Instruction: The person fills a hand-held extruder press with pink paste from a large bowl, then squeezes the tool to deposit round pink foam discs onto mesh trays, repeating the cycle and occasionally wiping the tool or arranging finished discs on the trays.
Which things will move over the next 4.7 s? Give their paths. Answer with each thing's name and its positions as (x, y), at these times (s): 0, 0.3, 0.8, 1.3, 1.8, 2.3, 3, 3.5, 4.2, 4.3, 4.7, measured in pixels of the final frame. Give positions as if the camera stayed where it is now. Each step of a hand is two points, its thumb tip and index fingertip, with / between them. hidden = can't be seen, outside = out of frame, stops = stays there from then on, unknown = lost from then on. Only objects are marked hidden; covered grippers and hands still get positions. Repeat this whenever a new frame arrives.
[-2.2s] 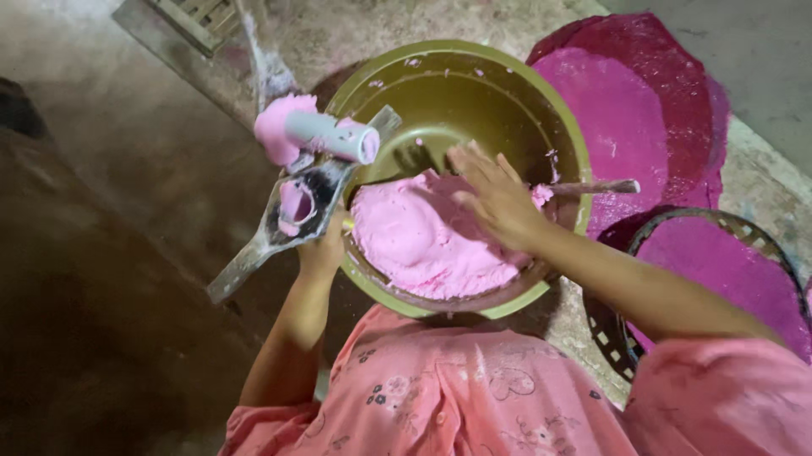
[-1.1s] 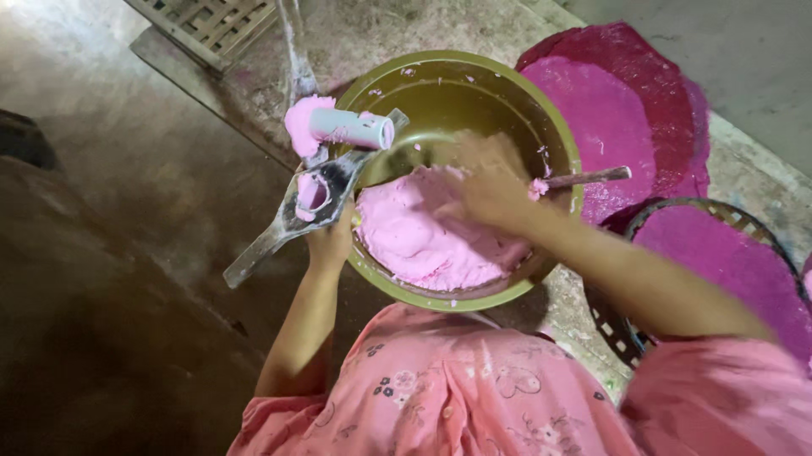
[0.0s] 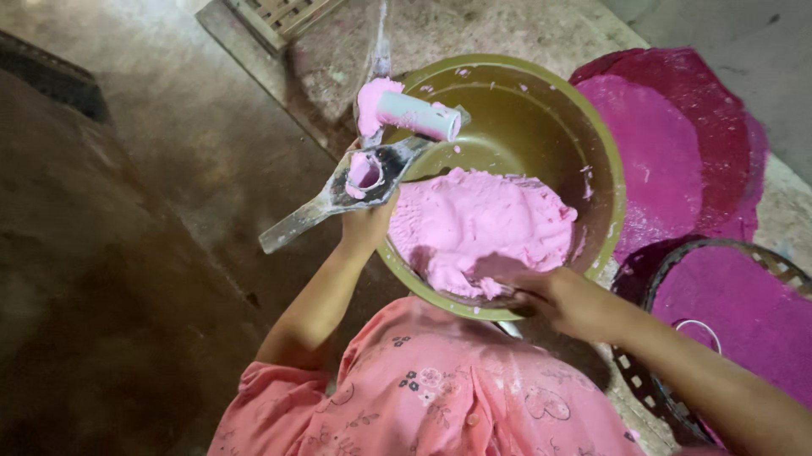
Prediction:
wooden press base with brass barrel: (365, 176) (424, 205) (413, 188) (407, 204) (398, 207) (381, 179) (409, 197) (383, 172) (403, 160) (384, 148) (413, 151)
wooden plunger with white piston: (381, 106) (490, 130) (477, 119) (475, 134) (471, 122) (429, 112) (482, 137) (448, 102) (459, 69) (424, 61) (448, 60)
long flat spatula: (501, 299) (551, 224) (540, 185) (531, 209) (529, 186) (527, 184) (520, 198) (479, 177) (470, 183) (448, 209) (475, 194)
left hand: (397, 181)/(392, 173) (459, 209)/(450, 145) (452, 194)/(436, 139) (440, 192)/(442, 144) (420, 203)/(415, 135) (420, 188)/(405, 149) (433, 201)/(433, 152) (422, 174)/(422, 166) (440, 155)/(409, 110) (406, 146)/(383, 80) (429, 153)/(398, 82)
right hand: (524, 298)/(501, 283) (588, 240)/(567, 240) (566, 201)/(554, 177) (602, 246)/(573, 217) (618, 222)/(587, 199) (603, 226)/(577, 205) (600, 224)/(571, 200) (550, 200)/(528, 181) (486, 227)/(470, 159) (481, 254)/(459, 209) (494, 230)/(489, 186)

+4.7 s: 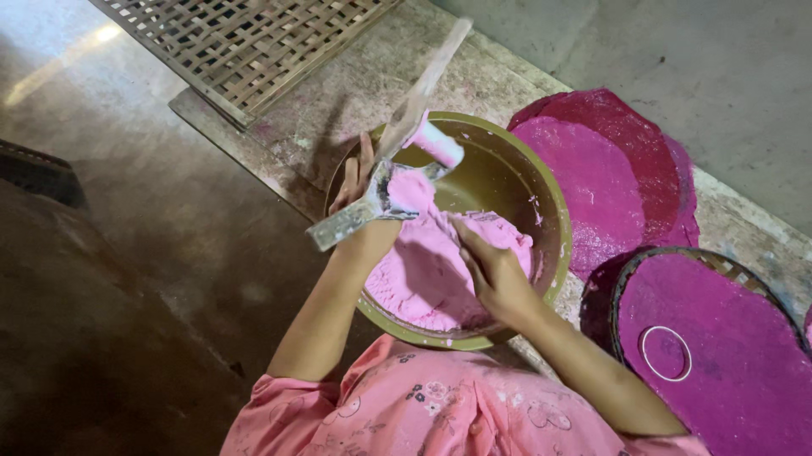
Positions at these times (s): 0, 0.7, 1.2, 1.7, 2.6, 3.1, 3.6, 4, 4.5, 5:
wooden press base with brass barrel: (390, 196) (369, 178) (385, 176) (427, 185) (564, 328) (734, 358) (719, 395) (702, 376) (665, 365) (668, 340)
wooden plunger with white piston: (409, 124) (423, 129) (421, 103) (450, 113) (776, 399) outside (777, 385) (747, 360) (696, 351) (704, 339)
long flat spatula: (444, 225) (525, 178) (472, 186) (456, 190) (409, 272) stops
left hand: (403, 197)/(371, 144) (389, 203)/(390, 185) (415, 205)/(416, 195) (447, 214)/(447, 183) (570, 351)/(571, 317) (751, 406)/(770, 372) (665, 273)/(706, 284) (652, 269)/(678, 265) (606, 255)/(622, 269) (626, 240)/(640, 257)
right hand: (463, 254)/(454, 218) (539, 209)/(530, 178) (480, 208)/(478, 177) (457, 207)/(456, 205) (743, 409)/outside outside outside/(742, 436) (795, 404)/(747, 415) (736, 386)/(717, 432) (731, 374)/(715, 391)

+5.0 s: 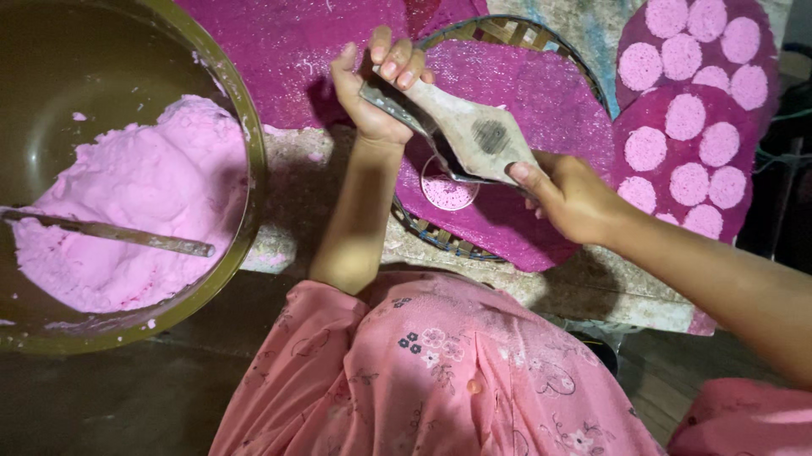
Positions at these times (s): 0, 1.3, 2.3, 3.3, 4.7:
wooden press base with brass barrel: (447, 157) (535, 134) (611, 170) (630, 171) (448, 118)
wooden plunger with white piston: (482, 137) (598, 145) (659, 177) (687, 176) (472, 88)
white ring mold: (449, 184) (449, 184) (452, 178) (448, 125) (434, 116)
left hand: (348, 41)/(375, 60) (444, 199)/(424, 128) (424, 209)/(422, 165) (453, 160)/(411, 71) (337, 11)/(373, 38)
right hand: (516, 165)/(521, 182) (616, 199)/(564, 172) (648, 234)/(599, 204) (654, 236)/(599, 210) (513, 98)/(532, 142)

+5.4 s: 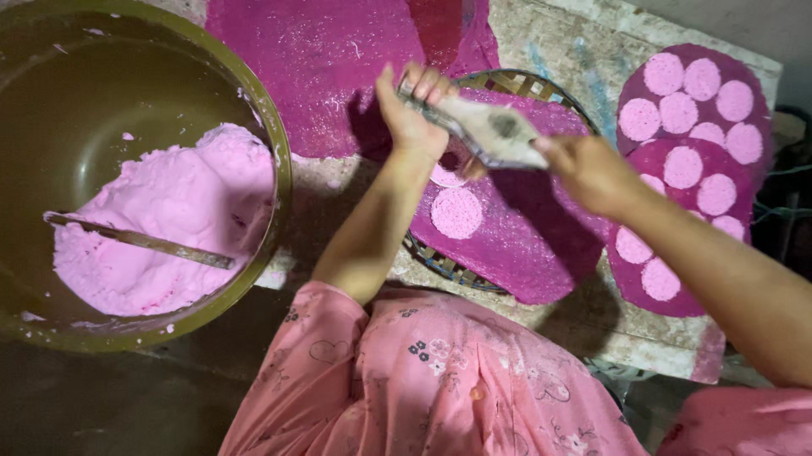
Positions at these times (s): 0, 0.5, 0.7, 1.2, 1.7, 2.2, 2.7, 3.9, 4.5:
wooden press base with brass barrel: (472, 149) (371, 287) (301, 355) (44, 276) outside outside outside outside (93, 231)
wooden plunger with white piston: (497, 129) (419, 337) (336, 394) (234, 217) outside outside outside outside (115, 153)
long flat spatula: (140, 239) (140, 239) (140, 239) (144, 225) (149, 211) (153, 196) outside (148, 242) (50, 226)
left hand: (377, 48)/(417, 57) (400, 313)/(419, 264) (331, 345)/(347, 318) (59, 302)/(113, 273) (28, 298)/(37, 274) outside outside/(6, 239) outside (145, 230)/(87, 176)
right hand: (539, 143)/(540, 158) (488, 328)/(504, 225) (396, 372)/(421, 327) (227, 158)/(195, 152) (155, 226)/(165, 207) (208, 199)/(196, 188) (113, 183)/(53, 144) (210, 227)/(174, 222) (113, 240)/(95, 225)

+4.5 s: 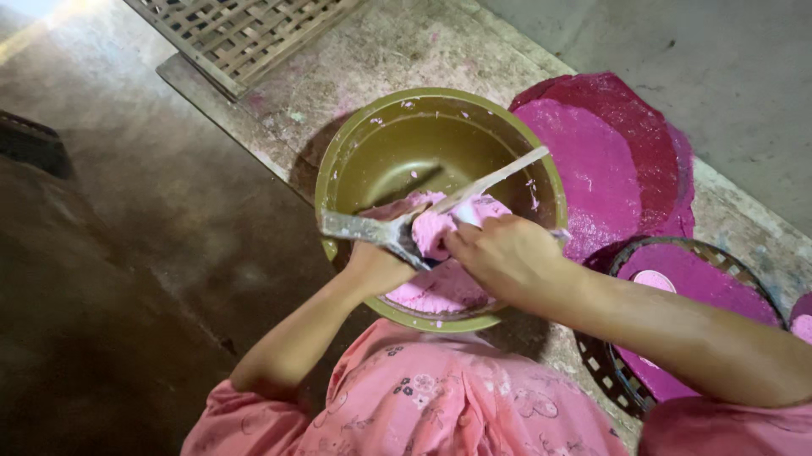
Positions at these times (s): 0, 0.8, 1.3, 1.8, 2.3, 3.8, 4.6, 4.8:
wooden press base with brass barrel: (409, 238) (397, 226) (394, 219) (387, 212) (364, 214) (309, 140) (611, 346) (680, 337)
wooden plunger with white piston: (462, 199) (454, 159) (457, 162) (439, 147) (410, 145) (322, 80) (767, 423) outside
long flat spatula: (463, 232) (444, 230) (462, 217) (481, 202) (463, 179) (404, 240) (391, 263) (391, 263)
left hand: (440, 253)/(433, 204) (418, 234)/(409, 165) (427, 230)/(419, 180) (415, 215)/(410, 164) (410, 202)/(394, 141) (341, 154)/(329, 134) (623, 382)/(641, 346) (696, 387)/(711, 350)
right hand: (466, 254)/(458, 240) (461, 238)/(454, 228) (495, 238)/(478, 222) (535, 233)/(509, 211) (539, 217)/(510, 196) (433, 271)/(409, 241) (737, 431)/(804, 412) outside

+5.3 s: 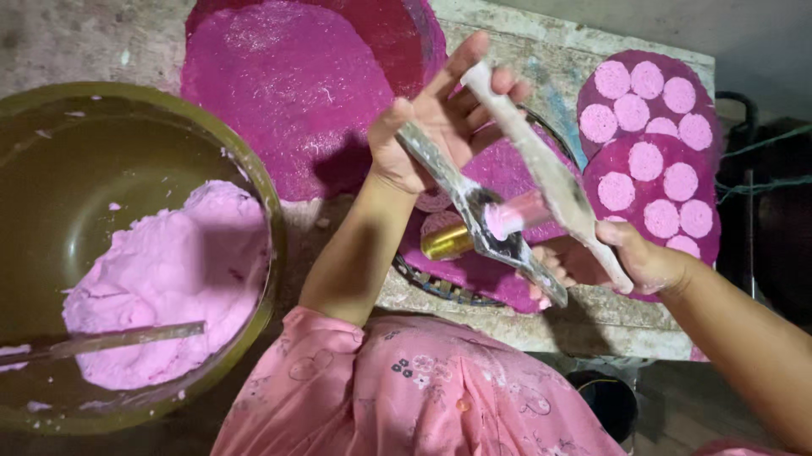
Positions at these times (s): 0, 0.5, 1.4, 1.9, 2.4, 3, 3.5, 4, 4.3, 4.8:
wooden press base with brass barrel: (482, 222) (444, 174) (536, 198) (608, 245) (631, 251) (478, 234) (449, 185) (461, 177) (439, 179) (449, 173)
wooden plunger with white piston: (561, 196) (483, 155) (615, 212) (684, 282) (700, 294) (530, 225) (483, 162) (493, 162) (465, 162) (480, 157)
white ring mold: (434, 195) (434, 195) (434, 195) (465, 237) (461, 220) (444, 196) stops
round woven tray with magenta mesh: (488, 209) (488, 209) (482, 199) (495, 192) stops
left hand: (399, 112)/(480, 47) (378, 72)/(397, 64) (409, 140)/(414, 107) (449, 271)/(449, 187) (455, 247)/(450, 168) (412, 113)/(494, 105) (373, 75)/(388, 84) (399, 73)/(410, 84) (373, 62)/(385, 76) (392, 59)/(403, 74)
right hand: (600, 214)/(539, 238) (516, 183)/(497, 222) (629, 268)/(529, 235) (669, 337)/(564, 278) (674, 346)/(584, 283) (556, 251)/(506, 268) (516, 184)/(510, 233) (521, 184)/(531, 221) (491, 188)/(493, 220) (509, 178)/(509, 213)

